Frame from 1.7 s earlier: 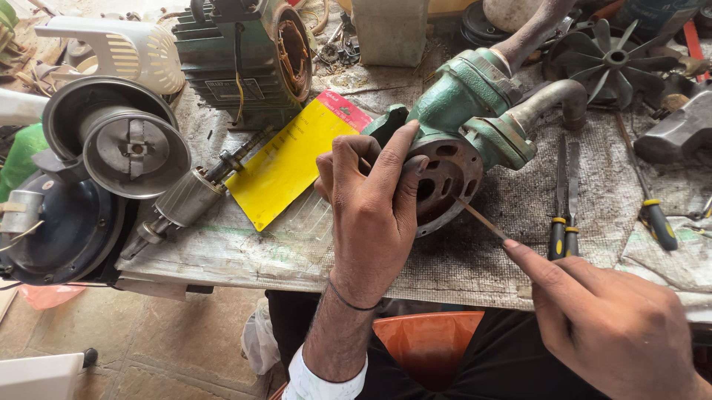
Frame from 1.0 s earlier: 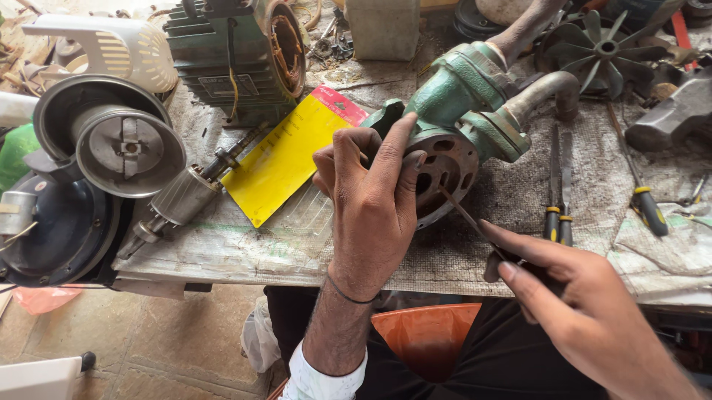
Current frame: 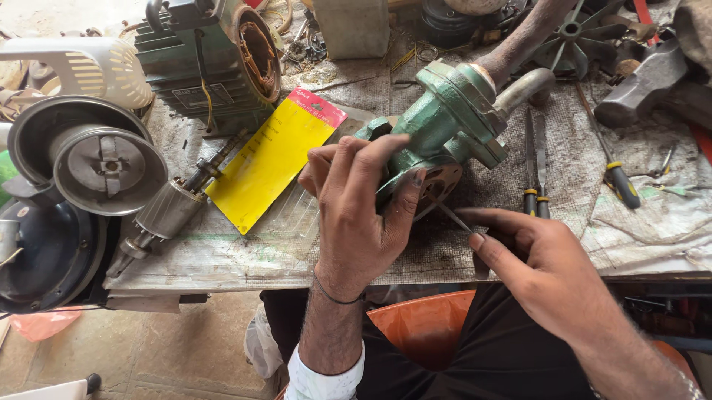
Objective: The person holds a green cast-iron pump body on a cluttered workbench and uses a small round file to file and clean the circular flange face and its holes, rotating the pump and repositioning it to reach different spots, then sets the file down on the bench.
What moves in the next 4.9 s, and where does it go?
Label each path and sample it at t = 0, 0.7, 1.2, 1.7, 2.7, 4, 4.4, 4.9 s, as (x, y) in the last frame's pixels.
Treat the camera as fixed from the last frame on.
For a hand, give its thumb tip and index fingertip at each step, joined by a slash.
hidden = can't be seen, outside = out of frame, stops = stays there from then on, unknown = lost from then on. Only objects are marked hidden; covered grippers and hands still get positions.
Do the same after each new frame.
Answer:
left hand: (423, 172)/(403, 140) (422, 173)/(390, 186) (432, 167)/(397, 179) (435, 170)/(395, 180) (431, 170)/(399, 183) (433, 167)/(396, 184) stops
right hand: (479, 245)/(465, 220) (471, 247)/(462, 221) (484, 256)/(475, 223) (486, 259)/(473, 221) (487, 256)/(472, 218) (486, 252)/(472, 215) (497, 259)/(480, 224) (485, 252)/(469, 214)

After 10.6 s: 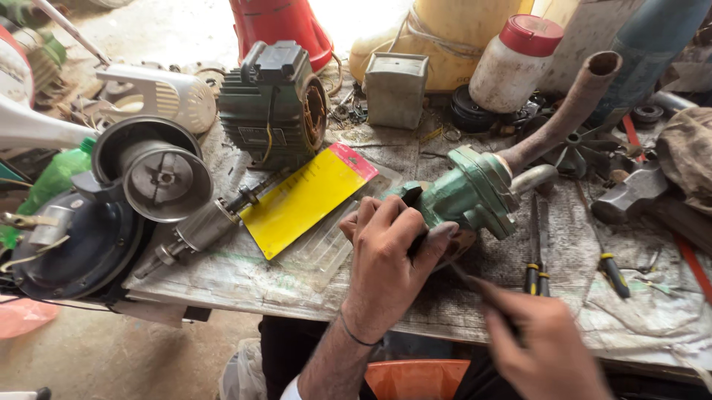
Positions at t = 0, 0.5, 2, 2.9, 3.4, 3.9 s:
right hand: (486, 313)/(475, 278) (492, 318)/(479, 282) (486, 315)/(474, 283) (484, 313)/(478, 282) (477, 326)/(466, 289) (481, 310)/(468, 279)

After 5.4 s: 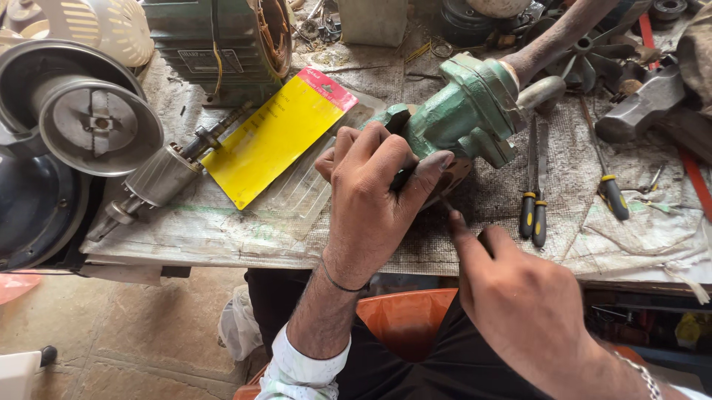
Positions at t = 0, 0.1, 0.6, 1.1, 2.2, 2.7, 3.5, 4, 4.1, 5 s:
left hand: (448, 164)/(408, 174) (446, 165)/(409, 173) (444, 165)/(407, 173) (442, 166)/(407, 176) (444, 167)/(411, 172) (445, 165)/(407, 173) (443, 166)/(406, 174) (441, 169)/(404, 177) (442, 168)/(404, 175) (437, 182)/(408, 179)
right hand: (477, 258)/(465, 218) (476, 267)/(465, 228) (478, 261)/(458, 218) (477, 266)/(466, 218) (470, 268)/(465, 221) (473, 270)/(466, 226) (474, 263)/(468, 218) (466, 264)/(461, 217) stops

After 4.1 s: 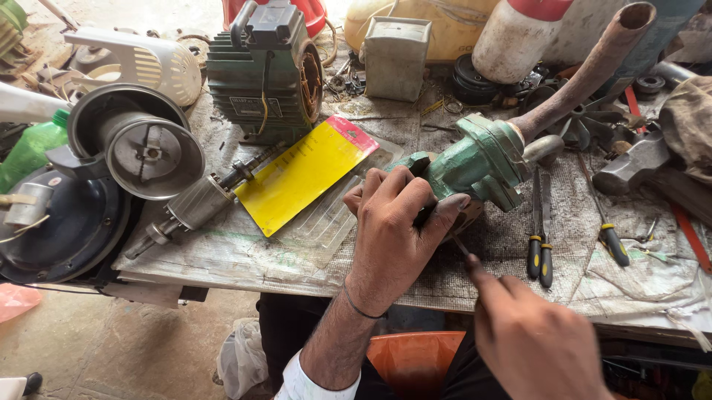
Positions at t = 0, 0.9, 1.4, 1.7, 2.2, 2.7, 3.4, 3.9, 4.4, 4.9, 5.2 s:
green cast-iron pump body: (472, 166) (473, 166) (472, 169) (472, 168) (477, 167) (474, 166) (475, 160) (482, 159) (476, 156) (470, 146) (474, 139)
small round file with black-yellow handle: (464, 251) (459, 247) (464, 241) (463, 245) (460, 242) (457, 253) (546, 296) (570, 228) stops
thin needle file with black-yellow handle: (600, 212) (600, 212) (600, 212) (600, 212) (600, 212) (600, 212) (600, 212) (600, 212) (660, 307) (508, 258) (497, 249)
left hand: (463, 205)/(428, 210) (459, 217)/(432, 214) (457, 213)/(433, 214) (455, 212)/(430, 215) (457, 212)/(434, 214) (457, 210)/(433, 211) (456, 210)/(434, 206) (457, 211)/(415, 204) (459, 200)/(411, 205) (451, 181)/(400, 181) (448, 172)/(414, 170)
right hand: (480, 298)/(476, 254) (481, 303)/(473, 253) (483, 291)/(471, 244) (482, 293)/(472, 248) (479, 287)/(474, 257) (482, 296)/(473, 257) (552, 302)/(544, 264) (632, 242)/(639, 220) (677, 326)/(652, 287) (536, 301)/(528, 260) (520, 294)/(518, 258)

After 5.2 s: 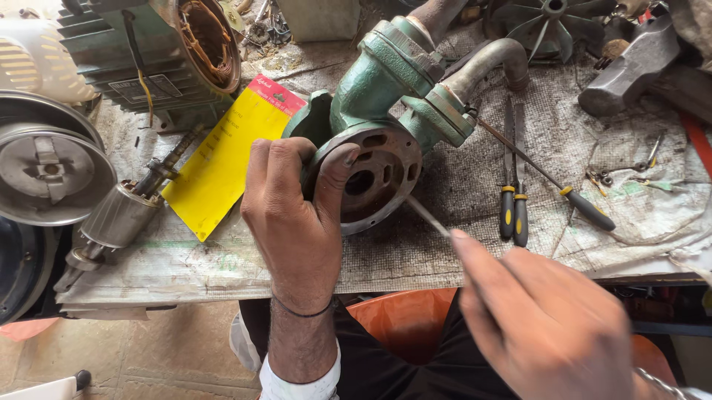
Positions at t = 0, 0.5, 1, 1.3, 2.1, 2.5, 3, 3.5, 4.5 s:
green cast-iron pump body: (385, 96) (385, 93) (379, 96) (380, 101) (371, 109) (371, 106) (380, 105) (383, 103) (379, 109)
thin needle file with black-yellow handle: (445, 231) (415, 214) (419, 220) (424, 220) (413, 230) (419, 233) (427, 230) (430, 232) (422, 229)
left hand: (357, 149)/(315, 154) (355, 150)/(331, 129) (359, 154)/(333, 132) (363, 161)/(335, 139) (359, 166)/(324, 157) (360, 162)/(327, 154) (357, 162)/(326, 152) (361, 168)/(326, 157) (364, 168)/(332, 157)
right hand: (476, 283)/(467, 242) (412, 237)/(412, 208) (441, 263)/(438, 230) (458, 267)/(453, 244) (426, 262)/(426, 231) (421, 259)/(426, 228) (458, 283)/(458, 251) (452, 275)/(439, 243) (450, 272)/(436, 250)

